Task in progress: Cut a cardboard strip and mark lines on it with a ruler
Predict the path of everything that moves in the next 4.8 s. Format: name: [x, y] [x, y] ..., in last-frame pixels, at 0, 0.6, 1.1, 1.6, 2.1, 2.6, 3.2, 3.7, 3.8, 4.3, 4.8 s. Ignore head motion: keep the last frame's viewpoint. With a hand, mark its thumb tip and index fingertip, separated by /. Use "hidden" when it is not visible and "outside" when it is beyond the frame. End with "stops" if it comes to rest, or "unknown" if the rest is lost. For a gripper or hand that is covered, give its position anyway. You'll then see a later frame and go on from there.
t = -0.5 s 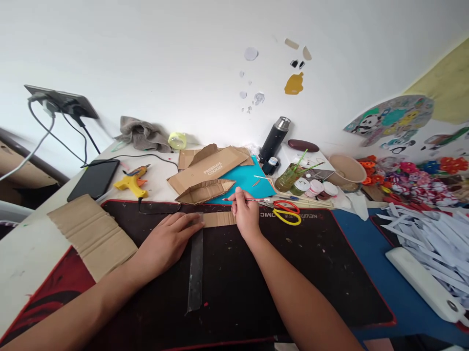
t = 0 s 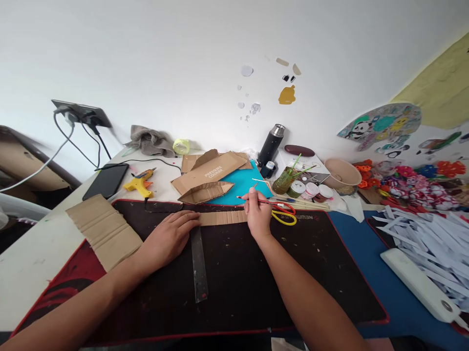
clear plastic ruler: [199, 257] [215, 244] [213, 227] [240, 228] [228, 242] [229, 230] [225, 236] [221, 242] [224, 235] [231, 231] [234, 229]
red pencil: [258, 200] [266, 203] [269, 201] [272, 199] [273, 199] [273, 199] [273, 204] [265, 244] [265, 251] [269, 241] [264, 232]
left hand: [188, 231]/[201, 225] [192, 227]/[201, 223] [185, 219]/[194, 215] [217, 209]/[221, 207] [211, 227]/[211, 229] [207, 228]/[213, 228] [208, 230]/[212, 228] [204, 227]/[206, 229] [205, 227]/[208, 227] [216, 233]/[219, 234] [224, 236]/[225, 232]
right hand: [252, 186]/[244, 201] [265, 189]/[257, 203] unknown

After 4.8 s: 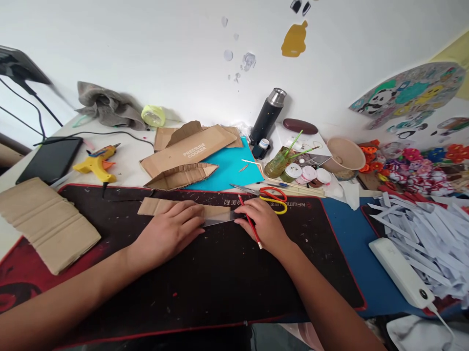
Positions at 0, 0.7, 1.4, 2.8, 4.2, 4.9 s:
left hand: [203, 228]/[205, 222] [194, 229]/[203, 219] [200, 238]/[209, 224] stops
right hand: [236, 218]/[235, 213] [233, 221]/[230, 219] [235, 217]/[232, 213] [243, 217]/[238, 216] stops

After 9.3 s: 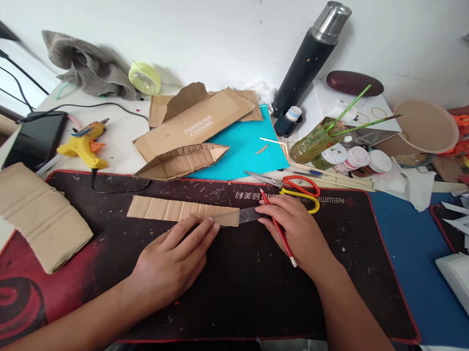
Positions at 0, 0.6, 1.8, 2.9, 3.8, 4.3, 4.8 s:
red pencil: [278, 227] [278, 226] [278, 227] [277, 225] [279, 226] [300, 207] [259, 202]
right hand: [261, 215]/[256, 211] [261, 215]/[256, 211] [262, 214]/[255, 211] [261, 214]/[254, 211] [260, 215]/[256, 209] [270, 202]/[257, 211] [237, 195]/[233, 217]

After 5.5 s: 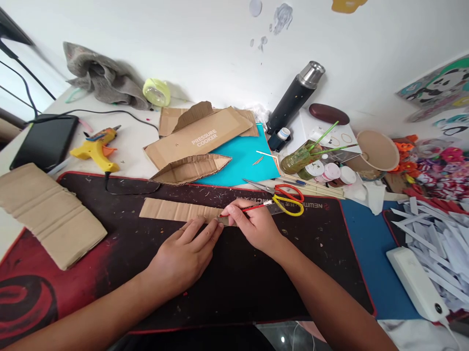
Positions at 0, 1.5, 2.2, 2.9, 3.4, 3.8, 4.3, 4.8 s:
clear plastic ruler: [227, 220] [229, 220] [228, 219] [231, 236] [238, 255] [239, 245] [241, 233] [242, 232]
red pencil: [245, 210] [265, 208] [269, 210] [272, 259] [277, 252] [256, 261] [263, 251] [265, 252]
right hand: [228, 205]/[225, 220] [248, 203]/[243, 215] [253, 203]/[247, 214] [254, 247]/[244, 243] [258, 244]/[246, 242] [239, 258]/[238, 244] [253, 241]/[244, 235] [255, 239]/[246, 234]

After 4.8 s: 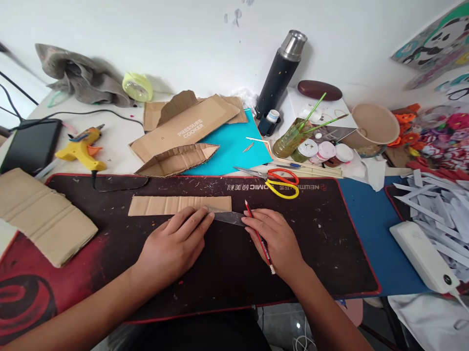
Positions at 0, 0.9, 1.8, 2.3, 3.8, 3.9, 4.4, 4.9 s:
clear plastic ruler: [234, 218] [235, 218] [235, 216] [236, 216] [234, 203] stops
red pencil: [259, 236] [262, 235] [261, 233] [262, 235] [260, 217] stops
left hand: [201, 231]/[212, 215] [200, 232]/[213, 216] [197, 225]/[213, 212] [196, 224]/[212, 213] [196, 212]/[213, 199] [196, 212]/[214, 198] [198, 212]/[215, 197] [198, 211]/[212, 199]
right hand: [249, 225]/[239, 220] [251, 224]/[240, 219] [250, 222]/[242, 217] [251, 222]/[241, 218] [250, 208]/[240, 204] stops

